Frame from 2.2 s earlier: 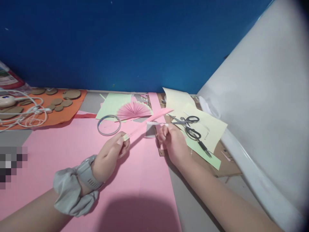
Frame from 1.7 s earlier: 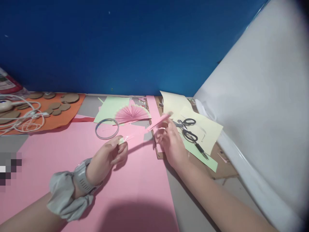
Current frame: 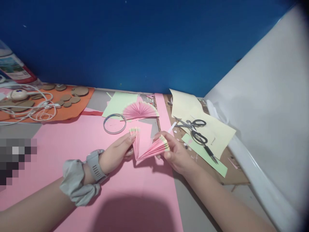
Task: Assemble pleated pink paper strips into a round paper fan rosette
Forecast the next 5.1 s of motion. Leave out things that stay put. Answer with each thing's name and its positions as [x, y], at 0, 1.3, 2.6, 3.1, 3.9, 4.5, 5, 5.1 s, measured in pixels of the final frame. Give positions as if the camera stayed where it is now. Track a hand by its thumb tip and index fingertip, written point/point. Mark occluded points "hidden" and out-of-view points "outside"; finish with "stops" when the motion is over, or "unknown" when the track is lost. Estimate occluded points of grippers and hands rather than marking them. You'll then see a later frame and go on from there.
pleated pink paper strip with yellow-green edges: [144, 148] [142, 157] [136, 150] [129, 150] [126, 149] stops
left hand: [136, 135]/[134, 148] [145, 149]/[150, 156] [135, 134]/[139, 143] unknown
right hand: [163, 155]/[154, 140] [153, 151]/[156, 148] [155, 153]/[155, 150] [153, 159]/[155, 157] [146, 165]/[147, 141] [143, 160]/[137, 155] [132, 168]/[132, 150] [132, 168]/[130, 156]

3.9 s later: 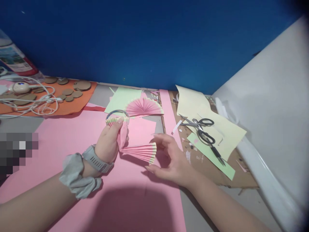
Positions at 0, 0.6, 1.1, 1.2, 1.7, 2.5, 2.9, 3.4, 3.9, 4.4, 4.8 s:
pleated pink paper strip with yellow-green edges: [129, 147] [127, 146] [128, 145] [128, 145] [130, 143] [129, 147] [127, 147] [128, 145] [132, 145] [139, 149] [141, 149]
right hand: [150, 164]/[152, 139] [147, 158]/[141, 153] [135, 166]/[135, 148] [135, 166]/[133, 154] [138, 164]/[130, 162] [147, 158]/[145, 141] [149, 153]/[147, 143] [151, 150]/[152, 140] [155, 148]/[157, 148] [151, 155]/[151, 155] [150, 155]/[151, 153]

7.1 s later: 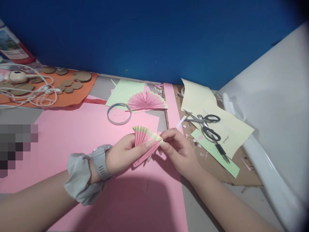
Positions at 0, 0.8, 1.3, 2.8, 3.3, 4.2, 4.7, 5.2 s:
pleated pink paper strip with yellow-green edges: [146, 143] [146, 141] [147, 143] [148, 141] [151, 133] [150, 135] [147, 132] [147, 132]
left hand: [154, 141]/[147, 160] [154, 141]/[151, 154] [155, 144]/[158, 154] [152, 139]/[149, 151] [153, 137]/[147, 144] [153, 139]/[148, 145] [152, 135]/[146, 145] [144, 128]/[144, 146]
right hand: [160, 142]/[161, 141] [160, 141]/[158, 140] [161, 141]/[158, 144] [159, 139]/[159, 144] [163, 134]/[165, 144] [164, 137]/[162, 139] [155, 148]/[153, 139] [155, 148]/[152, 144]

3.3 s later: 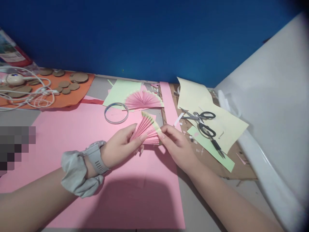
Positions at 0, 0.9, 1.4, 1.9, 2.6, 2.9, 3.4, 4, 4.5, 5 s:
pleated pink paper strip with yellow-green edges: [147, 131] [146, 133] [143, 130] [143, 130] [142, 129] [142, 129] [142, 128] stops
left hand: [148, 135]/[143, 142] [149, 137]/[144, 143] [147, 133]/[142, 142] [140, 127]/[141, 144] [139, 125]/[141, 142] [140, 125]/[141, 141] [139, 125]/[141, 141] [139, 125]/[141, 142] [136, 122]/[140, 140] [136, 123]/[139, 143]
right hand: [159, 132]/[161, 141] [159, 134]/[157, 137] [151, 145]/[149, 137] [151, 146]/[148, 141] [150, 146]/[144, 140] [151, 147]/[142, 142] [151, 147]/[142, 141] [148, 148]/[143, 138] [150, 146]/[145, 137] [148, 146]/[145, 137]

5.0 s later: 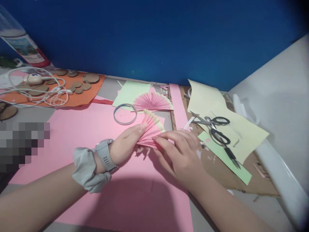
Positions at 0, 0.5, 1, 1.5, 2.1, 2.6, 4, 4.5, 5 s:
pleated pink paper strip with yellow-green edges: [151, 129] [150, 130] [151, 130] [153, 133] [154, 140] [154, 136] [161, 155] [161, 141] [159, 141]
left hand: [147, 125]/[148, 146] [146, 125]/[149, 146] [146, 124]/[150, 145] [146, 124]/[147, 142] [155, 134]/[155, 150] [160, 144]/[156, 148] [167, 181]/[151, 173] [160, 147]/[160, 141] [162, 148]/[159, 147]
right hand: [157, 149]/[155, 140] [157, 149]/[154, 142] [161, 149]/[157, 144] [178, 147]/[171, 134] [163, 147]/[161, 141] [167, 144]/[164, 140] [160, 163]/[157, 142] [165, 146]/[166, 127] [164, 144]/[165, 144]

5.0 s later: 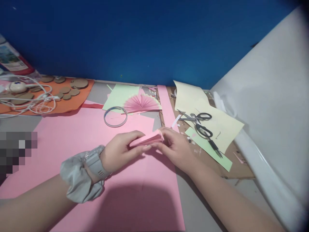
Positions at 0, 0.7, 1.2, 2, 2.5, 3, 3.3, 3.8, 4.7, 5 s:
pleated pink paper strip with yellow-green edges: [147, 139] [145, 132] [147, 133] [147, 140] [148, 140] [149, 141] [148, 141] [149, 139] [147, 138] [145, 139]
left hand: [149, 145]/[148, 144] [143, 132]/[142, 142] [145, 136]/[144, 146] [146, 137]/[146, 148] [148, 139]/[147, 152] [146, 141]/[148, 154] [144, 143]/[145, 155] [150, 145]/[151, 150] [147, 137]/[150, 154] [150, 144]/[151, 130]
right hand: [153, 141]/[154, 141] [149, 147]/[153, 134] [153, 146]/[158, 131] [149, 144]/[148, 149] [151, 143]/[150, 142] [151, 145]/[150, 145] [150, 143]/[147, 138] [152, 140]/[148, 134] [156, 134]/[151, 135] [158, 130]/[156, 134]

